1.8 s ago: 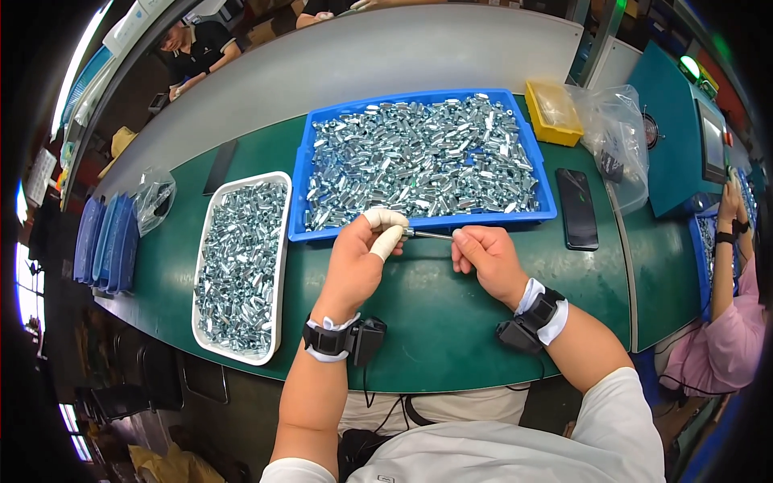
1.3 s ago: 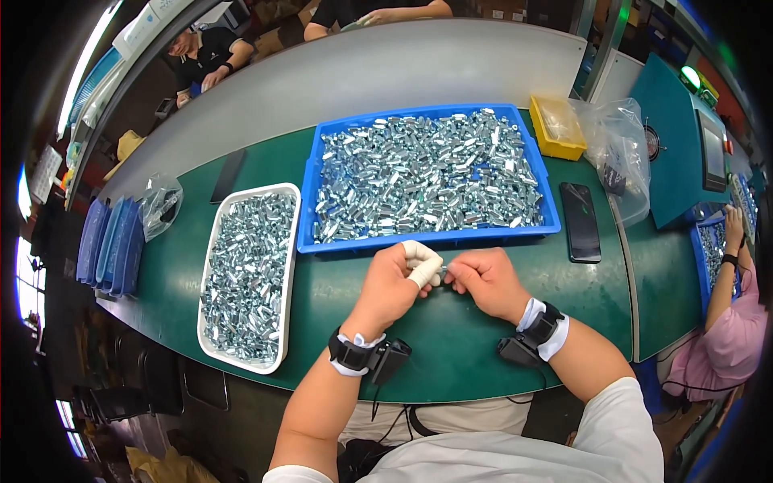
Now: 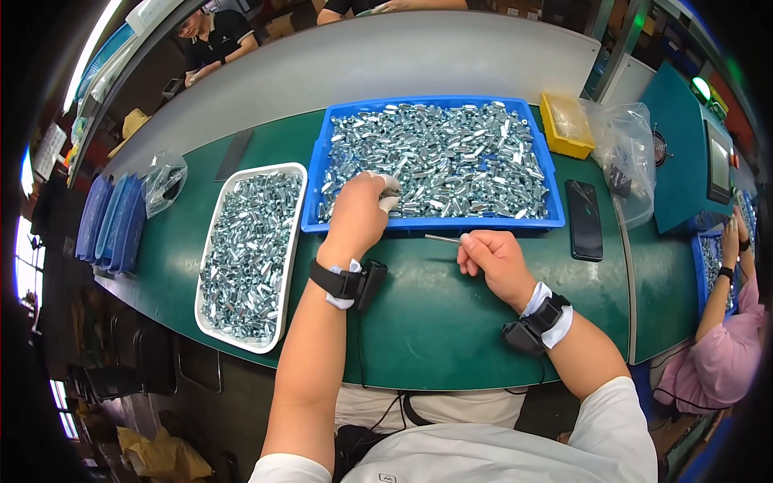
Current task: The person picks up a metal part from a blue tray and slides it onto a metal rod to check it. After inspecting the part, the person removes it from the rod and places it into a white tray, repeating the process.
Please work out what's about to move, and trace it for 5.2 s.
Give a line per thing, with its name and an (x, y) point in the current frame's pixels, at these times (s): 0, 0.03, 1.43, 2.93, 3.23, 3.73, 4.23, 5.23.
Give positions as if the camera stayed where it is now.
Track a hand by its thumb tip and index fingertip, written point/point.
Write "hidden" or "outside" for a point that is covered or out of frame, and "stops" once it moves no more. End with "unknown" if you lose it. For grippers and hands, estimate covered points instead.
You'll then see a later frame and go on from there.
thin metal rod: (447, 239) (446, 239) (445, 256) (448, 226) (445, 231) (445, 233) (447, 240) (448, 251)
small silver metal part: (391, 193) (391, 193) (432, 258) hidden hidden hidden hidden hidden
small silver metal part: hidden hidden hidden hidden hidden (414, 221) (427, 239) (451, 254)
left hand: (387, 196)/(390, 186) (388, 197)/(391, 186) (455, 258)/(442, 259) (280, 203)/(264, 197) (384, 186)/(378, 170) (411, 208)/(412, 201) (423, 237)/(424, 234) (450, 254)/(444, 250)

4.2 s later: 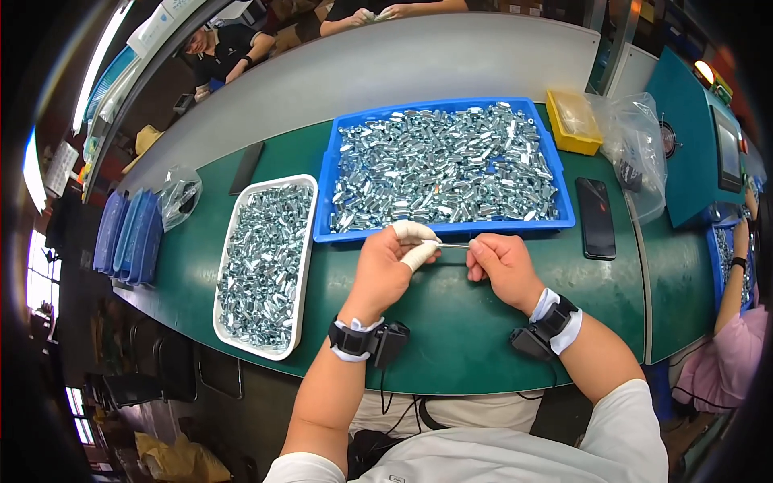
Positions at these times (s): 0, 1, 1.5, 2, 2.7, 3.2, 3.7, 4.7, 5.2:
thin metal rod: (457, 245) (458, 256) (466, 238) (463, 235) (469, 229) (457, 249) (453, 257) (451, 247) (450, 243)
small silver metal part: (436, 245) (461, 259) hidden hidden hidden hidden hidden hidden hidden
small silver metal part: hidden hidden hidden hidden (431, 228) (440, 248) (460, 260) hidden hidden
left hand: (432, 243)/(433, 240) (460, 259)/(454, 255) (411, 226)/(412, 224) (391, 200)/(387, 186) (423, 228)/(427, 221) (435, 246)/(438, 237) (459, 258)/(456, 255) (323, 208)/(314, 198) (396, 199)/(393, 187)
right hand: (473, 245)/(471, 268) (473, 249)/(477, 277) (481, 238)/(480, 265) (482, 234)/(479, 261) (488, 228)/(481, 253) (472, 248)/(470, 270) (471, 254)/(473, 277) unknown

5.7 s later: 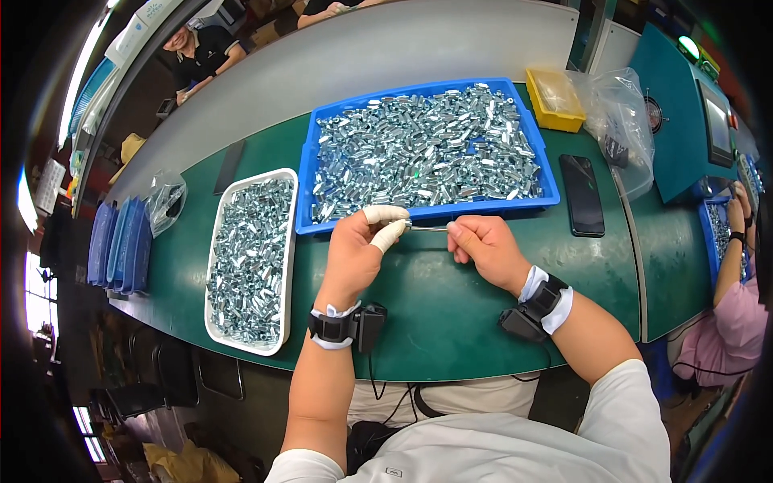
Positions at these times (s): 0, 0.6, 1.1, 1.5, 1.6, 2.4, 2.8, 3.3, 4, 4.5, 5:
thin metal rod: (432, 228) (436, 239) (448, 240) (446, 236) (445, 223) (433, 228) (438, 226) (439, 230) (448, 229) (447, 225) (445, 222)
small silver metal part: (406, 225) (422, 242) (443, 243) hidden hidden hidden hidden hidden hidden hidden hidden
small silver metal part: hidden hidden hidden hidden hidden hidden (410, 220) (416, 228) (431, 229) hidden hidden
left hand: (400, 226)/(406, 216) (423, 232)/(422, 239) (442, 243)/(440, 241) (425, 230)/(426, 232) (349, 201)/(353, 203) (376, 190)/(383, 180) (401, 218)/(403, 207) (416, 229)/(417, 226) (443, 228)/(438, 229) (454, 235)/(446, 233) (306, 202)/(297, 195)
right hand: (453, 227)/(455, 252) (451, 237)/(452, 253) (452, 240)/(457, 264) (455, 233)/(461, 260) (459, 225)/(461, 253) (452, 227)/(453, 253) (458, 225)/(456, 250) (456, 231)/(456, 253) (462, 226)/(466, 252) (475, 216)/(485, 245) (467, 216)/(472, 245)

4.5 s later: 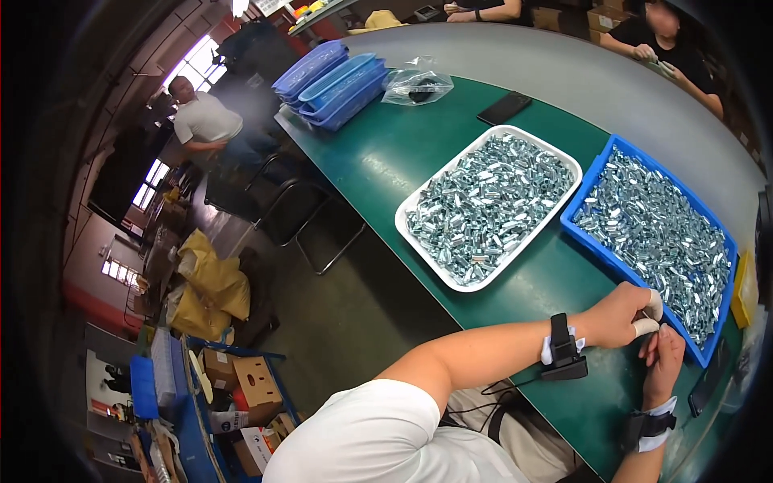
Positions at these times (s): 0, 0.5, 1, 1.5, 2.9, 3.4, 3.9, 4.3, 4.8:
small silver metal part: hidden hidden hidden (657, 265) (651, 323) hidden hidden hidden hidden
left hand: (653, 327)/(651, 321) (591, 205)/(585, 191) (640, 257)/(645, 246) (653, 262)/(661, 261) (647, 324)/(639, 322) (651, 304)/(642, 307) (617, 230)/(621, 226) (673, 476)/(646, 482) outside

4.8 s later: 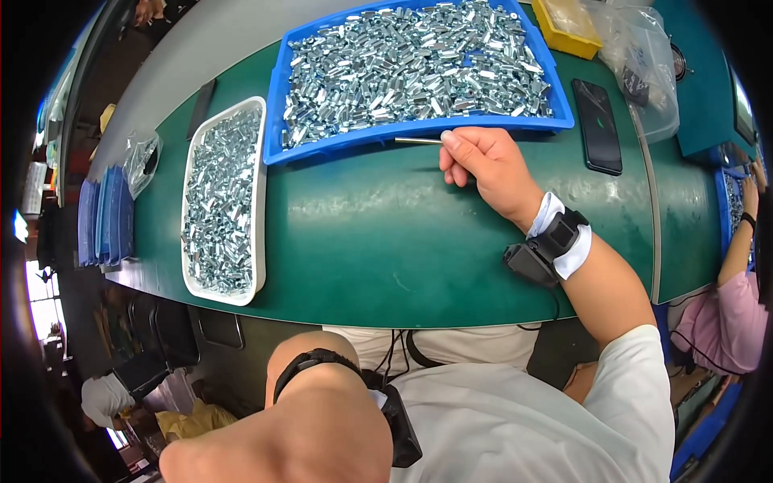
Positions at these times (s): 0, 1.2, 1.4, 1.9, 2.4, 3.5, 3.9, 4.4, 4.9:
thin metal rod: (423, 141) (443, 113) (437, 129) (428, 141) hidden (422, 147) (419, 138) (413, 138) (418, 145)
small silver metal part: hidden (405, 100) (390, 118) (402, 137) (411, 164) (404, 146) hidden hidden hidden
small silver metal part: hidden hidden hidden hidden hidden hidden hidden (345, 85) (396, 142)
left hand: outside (402, 100)/(400, 92) (371, 106)/(384, 102) (390, 140)/(395, 126) (410, 152)/(411, 166) (399, 147)/(399, 142) (264, 128)/(259, 116) (357, 85)/(352, 79) (388, 139)/(395, 129)
right hand: (446, 137)/(444, 170) (471, 118)/(459, 150) (462, 128)/(454, 160) (457, 139)/(452, 170) (430, 160)/(437, 183) (440, 144)/(442, 177) (440, 137)/(442, 168) (435, 137)/(436, 170) (440, 142)/(444, 175)

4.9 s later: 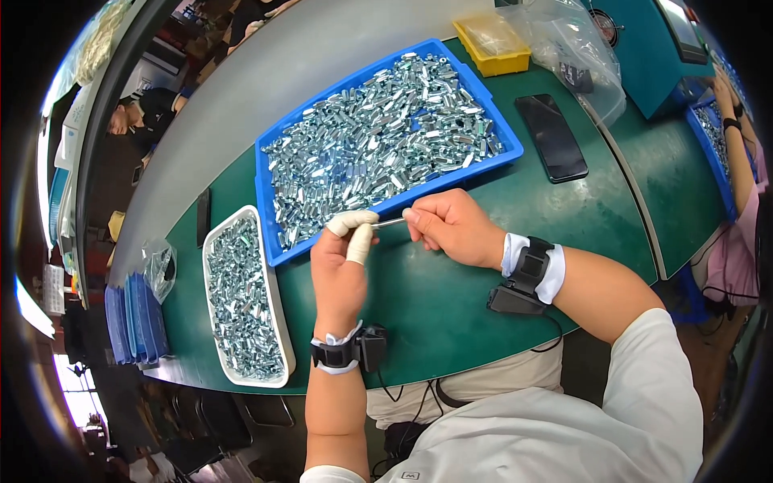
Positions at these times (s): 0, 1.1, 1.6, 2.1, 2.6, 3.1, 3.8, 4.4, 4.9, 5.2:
thin metal rod: (391, 222) (395, 220) (391, 220) (391, 222) (393, 223) (406, 236) (405, 225) (399, 211) stops
small silver metal part: hidden hidden hidden (316, 194) (368, 228) (402, 240) (396, 228) hidden hidden hidden
left hand: (364, 226)/(368, 215) (288, 232)/(289, 226) (323, 194)/(314, 183) (325, 195)/(317, 186) (366, 232)/(366, 218) (401, 236)/(399, 248) (396, 229)/(396, 229) (312, 226)/(302, 216) (342, 190)/(333, 174) (365, 223)/(360, 208)

